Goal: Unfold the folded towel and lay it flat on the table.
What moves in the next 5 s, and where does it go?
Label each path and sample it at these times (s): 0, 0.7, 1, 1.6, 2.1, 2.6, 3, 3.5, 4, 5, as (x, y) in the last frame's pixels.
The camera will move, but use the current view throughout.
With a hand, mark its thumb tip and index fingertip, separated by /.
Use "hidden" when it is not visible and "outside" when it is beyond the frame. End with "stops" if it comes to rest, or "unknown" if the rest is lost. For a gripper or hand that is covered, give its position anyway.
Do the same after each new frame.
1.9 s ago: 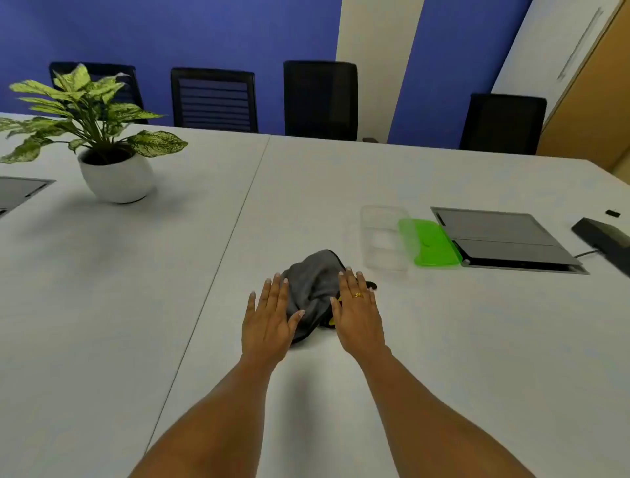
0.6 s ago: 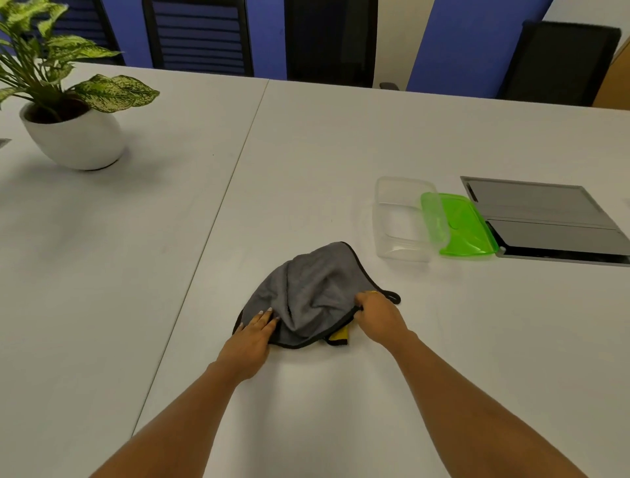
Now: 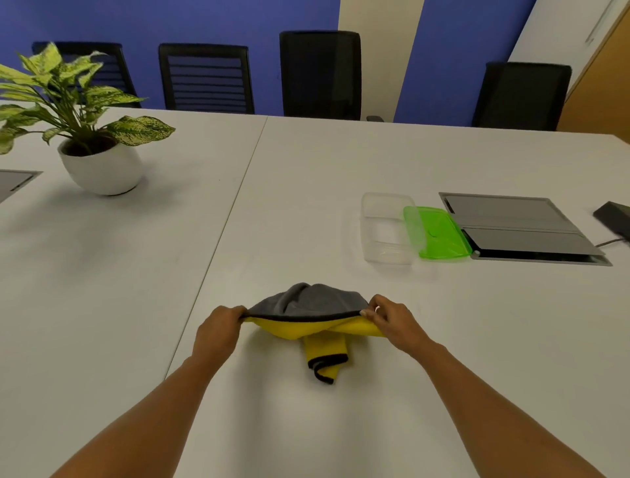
yellow and grey towel: (310, 318) (327, 299) (315, 251) (323, 337) (317, 387) (315, 395) (314, 377) (313, 356) (312, 344) (315, 351)
left hand: (237, 311)/(245, 311) (209, 230)/(218, 225) (179, 140)/(186, 136) (196, 330)/(198, 327) (190, 409)/(197, 397) (194, 399)/(199, 401) (201, 363)/(204, 363) (213, 324)/(211, 326) (221, 305)/(218, 308) (235, 304)/(232, 306)
right hand: (360, 309)/(373, 315) (437, 240)/(429, 235) (472, 172)/(460, 163) (447, 341)/(431, 331) (444, 400)/(442, 388) (443, 388)/(443, 379) (430, 354)/(431, 352) (403, 303)/(406, 310) (388, 292)/(391, 298) (399, 311)/(404, 316)

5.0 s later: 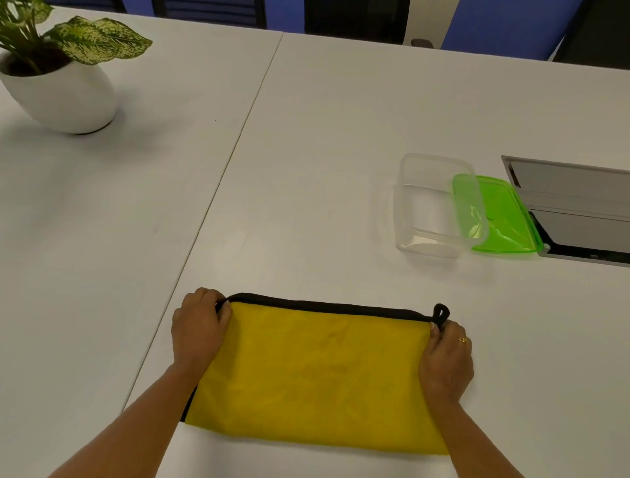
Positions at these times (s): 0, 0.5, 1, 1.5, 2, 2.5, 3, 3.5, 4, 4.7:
left hand: (224, 300)/(221, 301) (223, 298)/(225, 302) (226, 299)/(223, 303) (313, 335)/(318, 316) (315, 297)/(313, 297) (319, 291)/(318, 290) (323, 298)/(318, 293) (326, 305)/(323, 302) (271, 306)/(269, 300) (255, 288)/(257, 286)
right hand: (438, 327)/(442, 331) (443, 322)/(444, 329) (437, 320)/(444, 326) (351, 308)/(352, 297) (349, 297)/(353, 298) (350, 295)/(353, 293) (353, 308)/(358, 305) (359, 316)/(368, 316) (397, 321)/(401, 316) (405, 306)/(408, 309)

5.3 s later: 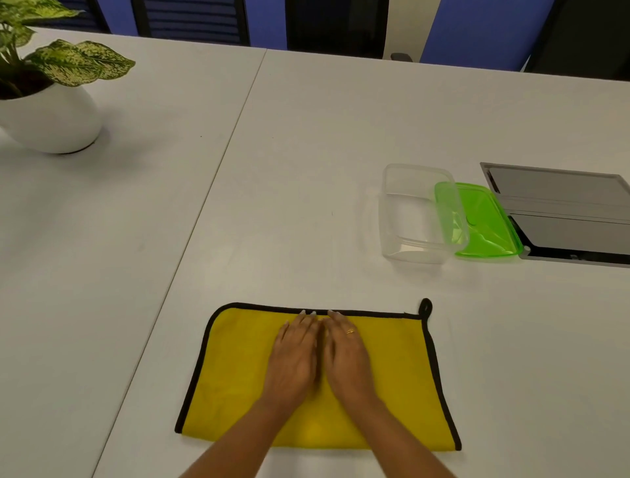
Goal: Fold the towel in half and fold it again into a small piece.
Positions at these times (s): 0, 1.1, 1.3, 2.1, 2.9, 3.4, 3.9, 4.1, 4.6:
left hand: (313, 346)/(318, 331) (263, 348)/(245, 313) (276, 344)/(258, 328) (297, 377)/(287, 357) (240, 407)/(220, 361) (245, 424)/(221, 362) (265, 428)/(243, 378) (261, 419)/(243, 377) (262, 429)/(247, 384)
right hand: (326, 330)/(324, 319) (390, 340)/(401, 315) (372, 341)/(383, 322) (318, 377)/(325, 362) (404, 403)/(413, 375) (418, 403)/(441, 378) (427, 407)/(446, 400) (435, 402)/(442, 399) (434, 419)/(448, 417)

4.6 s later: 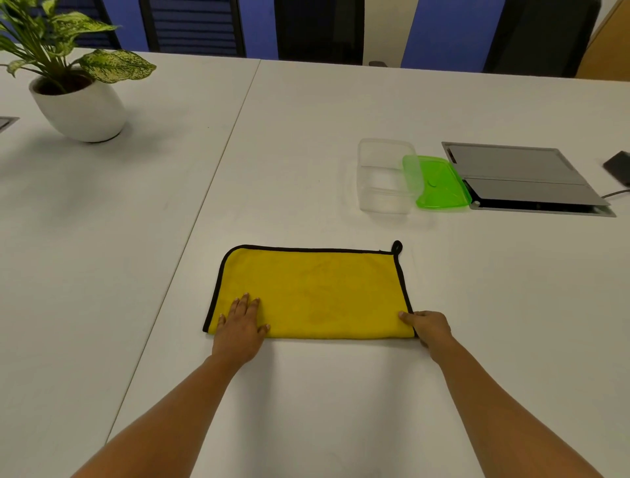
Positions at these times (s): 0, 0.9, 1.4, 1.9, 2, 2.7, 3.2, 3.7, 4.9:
yellow and grey towel: (311, 293) (315, 304) (294, 297) stops
left hand: (268, 321)/(255, 294) (299, 280)/(304, 289) (288, 270)/(279, 265) (260, 285)/(248, 272) (259, 288)/(246, 276) (251, 289)/(242, 275) (262, 294)/(258, 290) (260, 302)/(253, 274) (260, 296)/(255, 283)
right hand: (397, 312)/(410, 317) (371, 277)/(376, 266) (277, 305)/(268, 288) (268, 330)/(260, 322) (268, 332)/(260, 325) (252, 354)/(257, 351) (260, 327)/(263, 317) (292, 312)/(306, 300) (270, 277)/(280, 258)

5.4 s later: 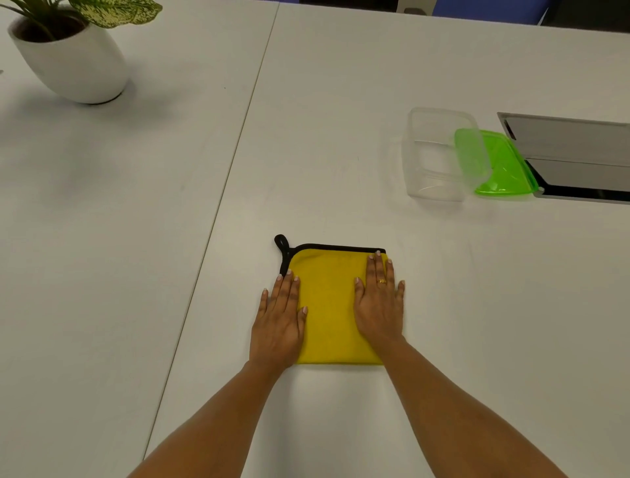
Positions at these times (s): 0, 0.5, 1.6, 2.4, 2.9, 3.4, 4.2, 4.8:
yellow and grey towel: (338, 305) (338, 305) (335, 305) (349, 302) (358, 313) stops
left hand: (305, 302)/(292, 277) (305, 302)/(292, 279) (353, 380)/(348, 339) (298, 355)/(311, 323) (309, 307)/(310, 310) (306, 292)/(296, 296) (305, 299)/(310, 284) (354, 313)/(342, 299)
right hand: (357, 277)/(373, 254) (361, 328)/(362, 294) (389, 361)/(372, 335) (402, 332)/(397, 317) (416, 311)/(410, 308) (405, 302)/(408, 304) (401, 294)/(415, 298) (380, 303)/(381, 301)

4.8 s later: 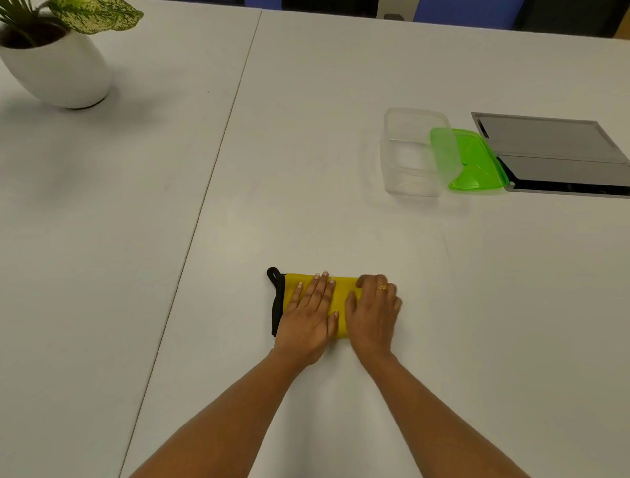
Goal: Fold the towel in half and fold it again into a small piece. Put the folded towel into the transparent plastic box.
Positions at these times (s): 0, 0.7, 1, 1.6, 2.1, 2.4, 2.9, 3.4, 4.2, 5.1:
yellow and grey towel: (334, 306) (332, 306) (332, 306) (331, 306) (330, 302) (318, 288) (260, 306) (255, 310) (253, 298) (253, 298)
left hand: (332, 303)/(322, 291) (329, 305)/(317, 289) (326, 316)/(309, 282) (304, 333)/(308, 282) (288, 324)/(294, 284) (265, 296)/(249, 259) (205, 292)/(187, 278) (259, 304)/(246, 288) (256, 302)/(246, 262) (291, 326)/(272, 276)
right hand: (356, 292)/(357, 291) (337, 310)/(349, 290) (339, 323)/(360, 281) (351, 334)/(360, 280) (377, 326)/(361, 292) (363, 302)/(362, 279) (304, 296)/(318, 292) (283, 315)/(289, 285) (278, 320)/(288, 280) (298, 324)/(314, 283)

